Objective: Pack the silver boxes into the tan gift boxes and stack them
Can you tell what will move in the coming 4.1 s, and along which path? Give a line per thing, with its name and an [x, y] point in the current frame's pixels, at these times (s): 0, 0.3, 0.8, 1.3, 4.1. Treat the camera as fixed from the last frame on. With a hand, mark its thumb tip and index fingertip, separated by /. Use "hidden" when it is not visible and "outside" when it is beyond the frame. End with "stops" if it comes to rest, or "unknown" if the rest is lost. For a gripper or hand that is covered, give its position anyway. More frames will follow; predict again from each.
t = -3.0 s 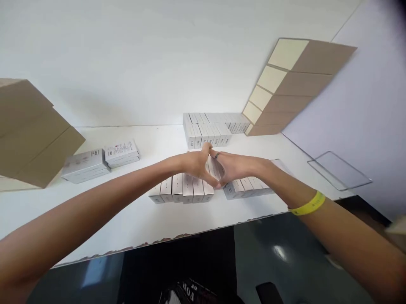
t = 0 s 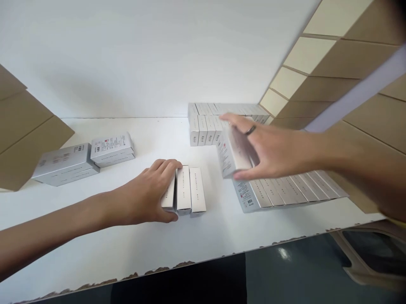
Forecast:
pair of small silver boxes: [235, 151] [236, 148] [216, 167] [211, 185] [267, 127]
pair of small silver boxes: [191, 190] [191, 190] [198, 190] [196, 196] [218, 183]
left hand: [178, 213]/[182, 173] [178, 214]/[183, 171] [217, 218]/[207, 153] [200, 225]/[199, 169] [164, 206]/[154, 164]
right hand: [234, 181]/[220, 115] [233, 171]/[222, 112] [216, 189]/[198, 137] [216, 209]/[196, 153] [261, 133]/[273, 126]

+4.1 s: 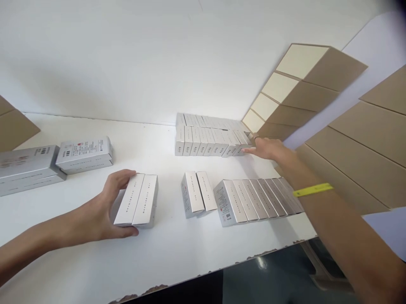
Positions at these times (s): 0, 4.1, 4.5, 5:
pair of small silver boxes: [199, 194] [212, 201] [215, 200] [217, 201]
pair of small silver boxes: [138, 201] [195, 207] stops
row of small silver boxes: [259, 200] [245, 198] stops
left hand: [139, 219]/[134, 172] [209, 232]/[208, 177] [212, 233]/[216, 180] [224, 234]/[221, 183]
right hand: [241, 148]/[252, 142] [290, 198]/[278, 190] [290, 198]/[280, 190] [290, 198]/[280, 193]

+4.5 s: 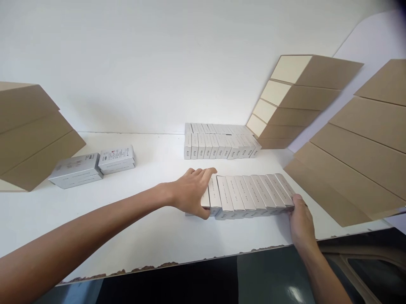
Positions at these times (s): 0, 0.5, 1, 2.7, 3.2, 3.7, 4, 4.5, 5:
row of small silver boxes: [247, 195] [248, 195] [249, 196] [229, 126] [223, 132] [225, 130] [225, 125] stops
left hand: [212, 217]/[217, 175] [223, 217]/[221, 177] [226, 214]/[221, 181] [192, 95]/[206, 114] [205, 137]/[192, 118] [208, 137]/[196, 123] [208, 131]/[199, 117] [209, 127]/[202, 113] [204, 128]/[201, 115]

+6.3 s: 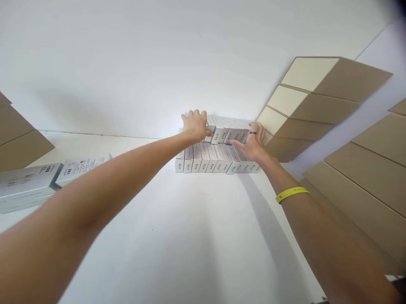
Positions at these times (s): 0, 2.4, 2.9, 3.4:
tan gift box: [400, 107] outside outside [168, 219]

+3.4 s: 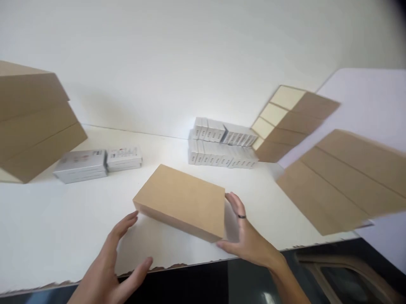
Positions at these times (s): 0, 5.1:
large flat silver box: [81, 162] [223, 210]
large flat silver box: [84, 176] [170, 213]
left hand: [141, 245]/[132, 216] [157, 250]/[173, 208]
right hand: [222, 238]/[235, 194] [223, 224]/[253, 190]

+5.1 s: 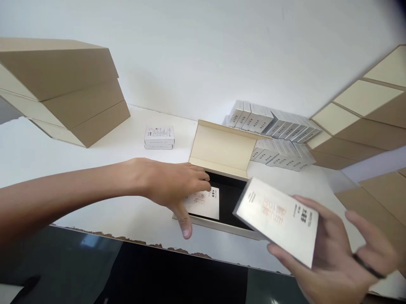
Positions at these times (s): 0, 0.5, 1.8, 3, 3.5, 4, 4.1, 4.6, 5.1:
tan gift box: [222, 196] [222, 196] [222, 198] [229, 204] stops
large flat silver box: [278, 220] [204, 197] [194, 200] [200, 205] stops
large flat silver box: [202, 202] [184, 206] hidden hidden hidden hidden hidden hidden hidden
small silver box: [159, 134] [159, 134] [159, 134] [254, 201] [237, 211] [238, 212] [237, 211] [227, 211] [230, 216]
left hand: [188, 237]/[205, 197] [169, 228]/[190, 161] [178, 223]/[191, 172] [263, 221]/[265, 193] [266, 205]/[253, 194] [231, 213]/[226, 200] [223, 221]/[224, 201] [188, 224]/[217, 204] [194, 233]/[217, 207]
right hand: [269, 234]/[333, 204] [213, 213]/[210, 185] [187, 225]/[190, 175] outside unknown

